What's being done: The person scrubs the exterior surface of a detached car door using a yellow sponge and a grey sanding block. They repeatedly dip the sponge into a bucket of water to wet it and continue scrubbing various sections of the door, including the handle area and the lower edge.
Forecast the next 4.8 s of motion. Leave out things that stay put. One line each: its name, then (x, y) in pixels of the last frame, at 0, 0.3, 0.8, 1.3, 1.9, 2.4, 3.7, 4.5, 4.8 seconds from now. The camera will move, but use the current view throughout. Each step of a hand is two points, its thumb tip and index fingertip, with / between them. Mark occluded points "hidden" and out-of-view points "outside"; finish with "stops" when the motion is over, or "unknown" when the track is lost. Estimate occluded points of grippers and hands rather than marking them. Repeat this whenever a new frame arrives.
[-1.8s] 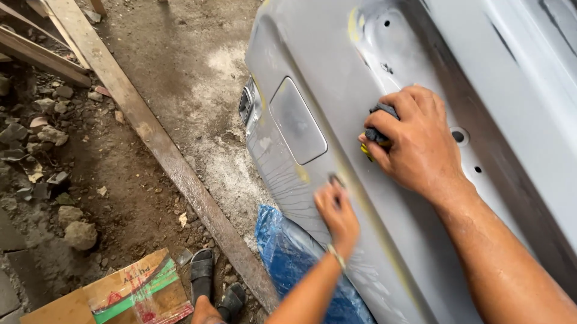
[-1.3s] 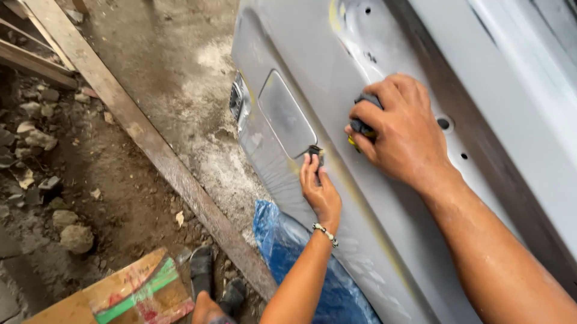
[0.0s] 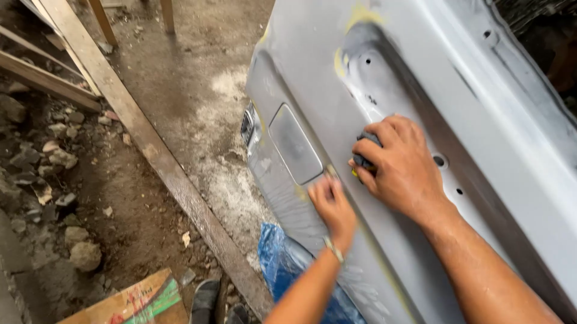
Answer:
yellow and grey sponge cloth: (364, 154) (363, 157) (359, 160) (360, 157) (360, 154) (360, 156) (308, 84) stops
small dark grey sanding block: (329, 174) (329, 172) (293, 116) (311, 139) (308, 138) (286, 120) (267, 118) (272, 123) (280, 121)
left hand: (336, 182)/(333, 180) (329, 168)/(327, 166) (304, 127)/(304, 129) (313, 140)/(312, 140) (311, 146)/(308, 144) (295, 134)/(292, 130) (278, 121)/(276, 124) (277, 121)/(274, 121) (279, 118)/(276, 117)
right hand: (355, 166)/(361, 154) (355, 167)/(358, 155) (351, 168)/(355, 156) (351, 167)/(355, 154) (353, 166)/(356, 154) (349, 165)/(353, 152) (301, 91)/(306, 77) stops

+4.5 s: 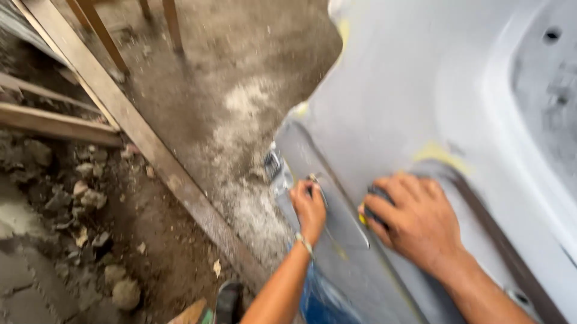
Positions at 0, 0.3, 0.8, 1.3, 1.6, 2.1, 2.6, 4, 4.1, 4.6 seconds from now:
yellow and grey sponge cloth: (373, 203) (376, 204) (376, 205) (375, 206) (376, 196) (374, 198) (376, 191) (374, 194) (371, 200) (373, 208)
small dark grey sanding block: (311, 182) (319, 180) (315, 183) (312, 184) (315, 177) (302, 182) (306, 177) (324, 196) (336, 216) (324, 184)
left hand: (316, 180)/(313, 180) (319, 176)/(315, 176) (316, 184)/(312, 184) (315, 180)/(311, 181) (316, 181)/(312, 182) (310, 180)/(306, 182) (316, 177)/(312, 178) (327, 201)/(324, 201) (338, 209)/(334, 206) (333, 195)/(331, 189)

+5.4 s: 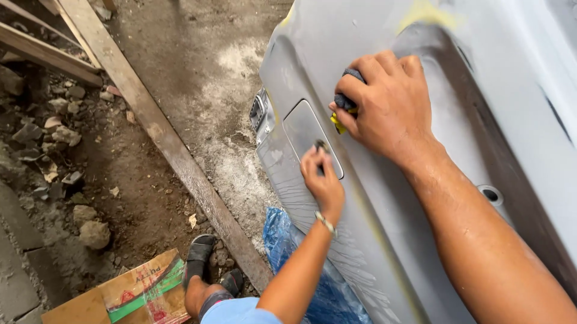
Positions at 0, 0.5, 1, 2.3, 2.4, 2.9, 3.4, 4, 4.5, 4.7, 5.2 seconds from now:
yellow and grey sponge cloth: (345, 99) (347, 105) (343, 107) (369, 145) (367, 148) (357, 140) (353, 139) (350, 138) stops
small dark grey sanding block: (320, 148) (330, 184) (296, 153) (320, 188) (311, 175) (305, 170) (301, 158) (306, 161) (281, 131) (308, 148) (290, 121)
left hand: (331, 167)/(330, 164) (332, 179)/(329, 177) (308, 166)/(303, 161) (321, 185)/(317, 182) (316, 180)/(312, 177) (307, 176)/(305, 172) (304, 163)/(302, 159) (305, 160)/(302, 155) (290, 141)/(288, 139) (312, 151)/(307, 145) (300, 131)/(296, 128)
right hand: (336, 113)/(346, 100) (339, 113)/(348, 101) (339, 118)/(348, 108) (360, 147)/(374, 145) (356, 147)/(369, 146) (349, 141)/(358, 141) (345, 139)/(356, 141) (341, 138)/(351, 136) stops

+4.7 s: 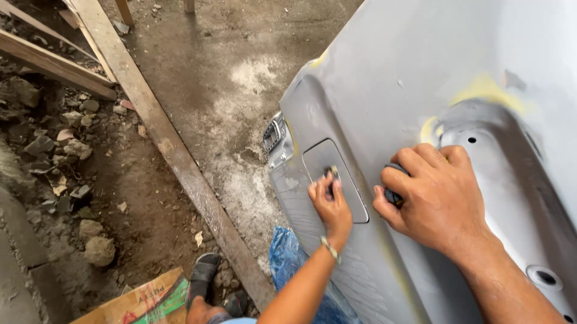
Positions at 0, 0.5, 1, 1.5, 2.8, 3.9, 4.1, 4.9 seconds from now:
yellow and grey sponge cloth: (393, 187) (393, 185) (392, 186) (387, 183) (393, 187) (327, 109) (327, 112) (318, 113)
small dark grey sanding block: (331, 175) (313, 147) (330, 169) (298, 153) (351, 220) (320, 102) (323, 100) (307, 101)
left hand: (334, 178)/(329, 171) (323, 158)/(319, 155) (333, 177)/(329, 167) (308, 168)/(305, 162) (347, 218)/(337, 208) (328, 112)/(323, 105) (325, 105)/(320, 102) (313, 110)/(312, 110)
right hand: (382, 189)/(396, 188) (382, 185)/(395, 186) (381, 185)/(395, 186) (375, 186)/(391, 187) (378, 188)/(396, 189) (321, 121)/(322, 104) (319, 116)/(320, 99) (311, 117)/(313, 106)

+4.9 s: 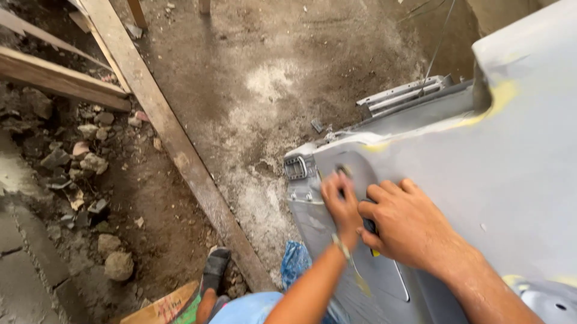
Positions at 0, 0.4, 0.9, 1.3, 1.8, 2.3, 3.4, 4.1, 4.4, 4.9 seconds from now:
yellow and grey sponge cloth: (371, 230) (364, 240) (366, 247) (364, 245) (367, 247) (334, 316) outside outside outside outside
small dark grey sanding block: (343, 173) (316, 175) (328, 199) (329, 200) (350, 248) outside outside outside outside hidden
left hand: (349, 183)/(347, 182) (325, 183)/(324, 183) (329, 196)/(325, 193) (330, 199)/(323, 197) (355, 251)/(349, 245) (326, 304)/(330, 307) outside outside outside outside
right hand: (363, 235)/(365, 219) (356, 246)/(362, 231) (356, 251)/(360, 235) (355, 252)/(358, 235) (361, 252)/(364, 233) (348, 321)/(346, 310) outside outside outside outside

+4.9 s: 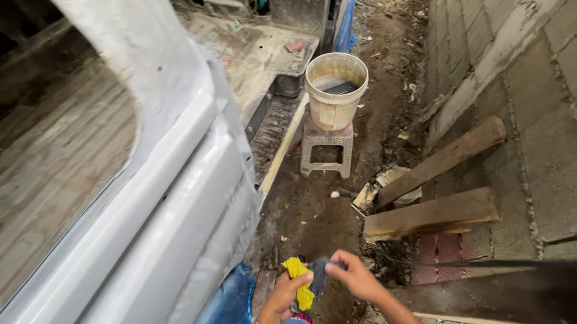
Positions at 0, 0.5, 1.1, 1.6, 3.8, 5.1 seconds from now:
yellow and grey sponge cloth: (306, 278) (325, 160) (339, 79) (350, 30) hidden (135, 204)
small dark grey sanding block: hidden hidden (318, 80) (323, 52) (281, 91) (154, 197)
left hand: (308, 272)/(306, 264) (321, 158)/(321, 150) (327, 79)/(326, 80) (331, 54)/(331, 47) (286, 85)/(279, 86) (144, 184)/(127, 216)
right hand: (327, 269)/(331, 269) (357, 147)/(357, 147) (354, 69)/(356, 66) (363, 19)/(362, 19) unknown

